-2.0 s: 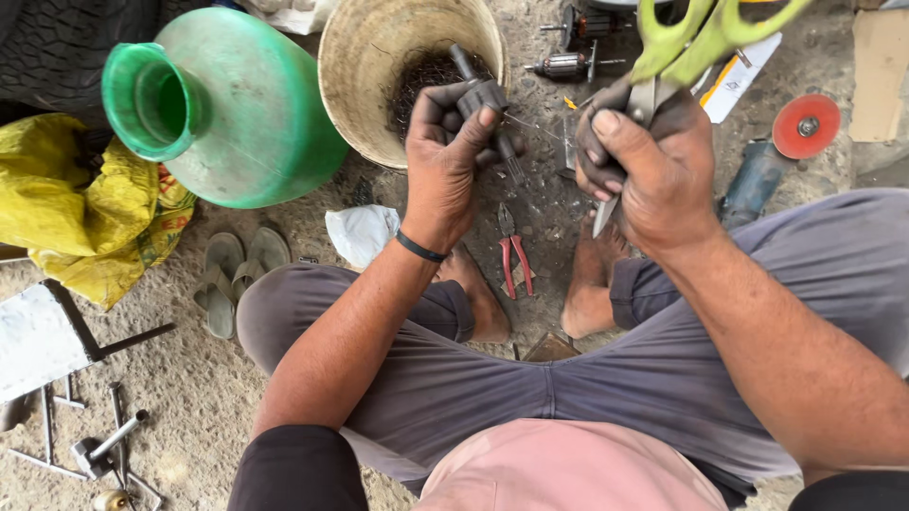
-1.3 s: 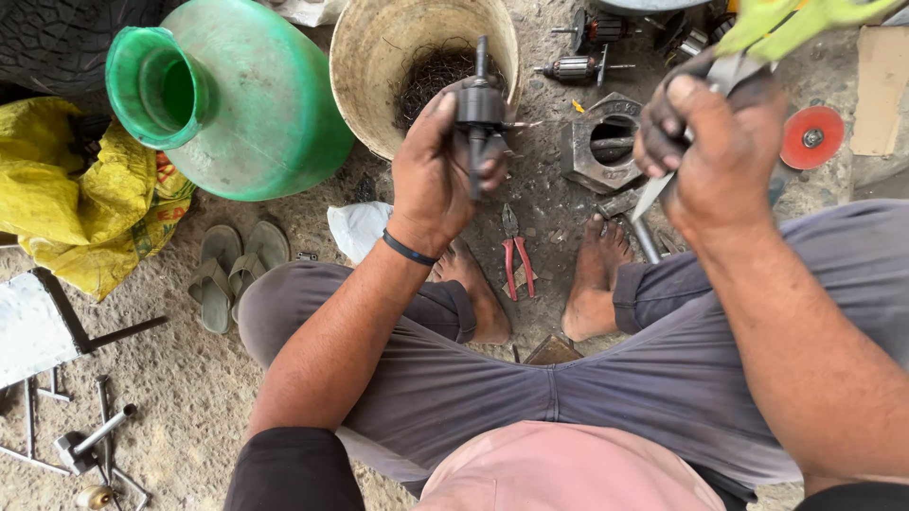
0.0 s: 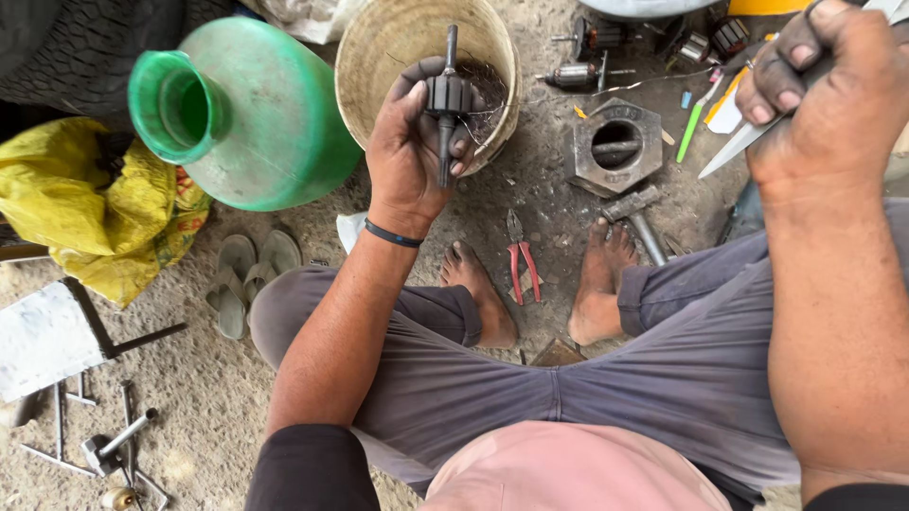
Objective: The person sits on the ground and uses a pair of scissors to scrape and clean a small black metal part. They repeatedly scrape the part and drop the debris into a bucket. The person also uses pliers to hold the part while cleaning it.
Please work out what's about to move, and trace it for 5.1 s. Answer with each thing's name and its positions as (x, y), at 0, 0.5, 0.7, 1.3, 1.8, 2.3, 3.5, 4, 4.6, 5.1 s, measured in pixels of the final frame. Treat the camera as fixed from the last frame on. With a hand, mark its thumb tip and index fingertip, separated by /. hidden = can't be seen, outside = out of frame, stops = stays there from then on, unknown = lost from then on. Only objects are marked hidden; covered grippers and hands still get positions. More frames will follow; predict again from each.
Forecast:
black metal motor armature: (447, 98) (492, 111) (533, 126) (514, 146) (511, 136) (463, 85) (358, 76) (412, 100) (475, 120) (492, 124)
green-handled scissors: (831, 60) (631, 74) (574, 78) (572, 113) (622, 111) (629, 90) (808, 92) (573, 62) (739, 95) (738, 101)
left hand: (410, 93)/(433, 65) (498, 119)/(503, 83) (530, 136)/(543, 88) (504, 153)/(522, 92) (537, 155)/(501, 114) (439, 79)/(461, 70) (315, 76)/(361, 43) (357, 74)/(425, 54) (496, 155)/(484, 71) (518, 157)/(499, 94)
right hand: (823, 24)/(823, 60) (879, 13)/(872, 37) (566, 132)/(581, 121) (558, 152)/(562, 137) (571, 144)/(582, 134) (587, 130)/(593, 125) (822, 20)/(830, 63) (531, 69)/(552, 33) (677, 58)/(657, 96) (617, 112)/(626, 100)

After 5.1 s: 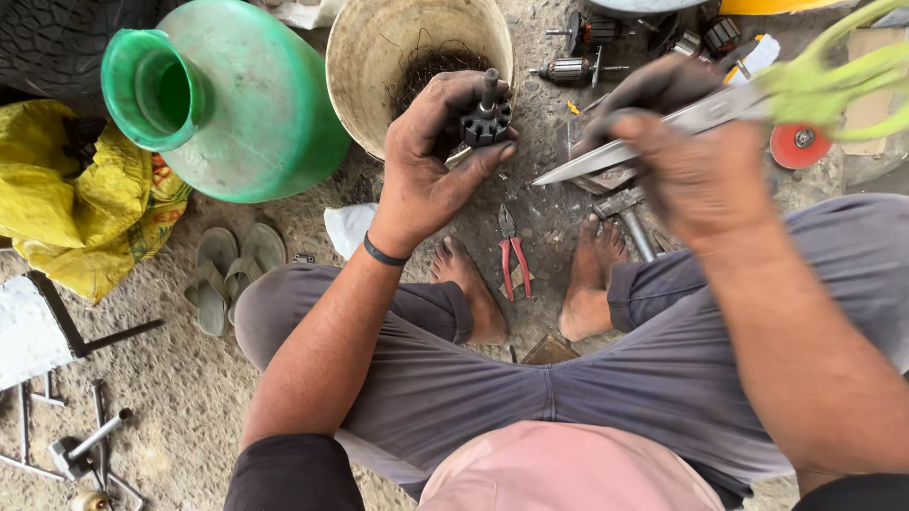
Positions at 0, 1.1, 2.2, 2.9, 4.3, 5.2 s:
black metal motor armature: (486, 122) (484, 128) (503, 137) (510, 142) (513, 145) (483, 130)
green-handled scissors: (739, 104) (815, 55) (693, 118) (694, 111) (681, 100) (596, 112)
left hand: (512, 156)/(494, 91) (513, 154)/(491, 96) (537, 152)/(519, 99) (543, 166)/(527, 101) (541, 178)/(527, 100) (443, 107)/(496, 97)
right hand: (617, 112)/(625, 100) (712, 62)/(706, 33) (604, 126)/(590, 110) (607, 114)/(593, 107) (605, 123)/(586, 120) (539, 167)/(547, 162)

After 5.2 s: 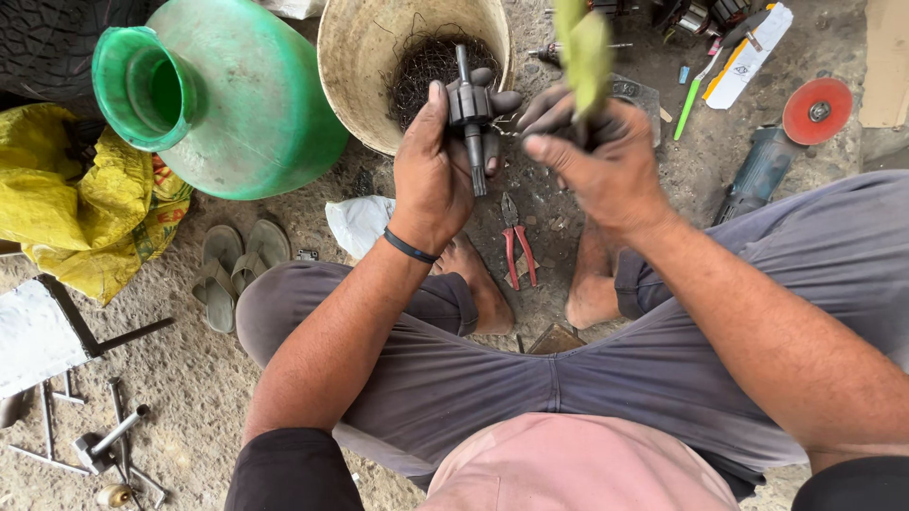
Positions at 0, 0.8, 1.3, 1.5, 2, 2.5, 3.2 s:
black metal motor armature: (470, 109) (480, 121) (529, 154) (474, 95) (471, 105) (451, 90) (472, 102)
green-handled scissors: (587, 85) (638, 58) (666, 39) (650, 29) (709, 15) (698, 25) (525, 100)
left hand: (427, 86)/(483, 73) (446, 95)/(500, 82) (542, 175)/(527, 124) (489, 99)/(474, 77) (446, 91)/(477, 76) (424, 75)/(455, 59) (446, 79)/(475, 79)
right hand: (529, 146)/(538, 141) (572, 99)/(584, 93) (592, 81)/(601, 75) (590, 75)/(602, 68) (636, 38)/(644, 47) (650, 37)/(642, 30) (509, 163)/(517, 161)

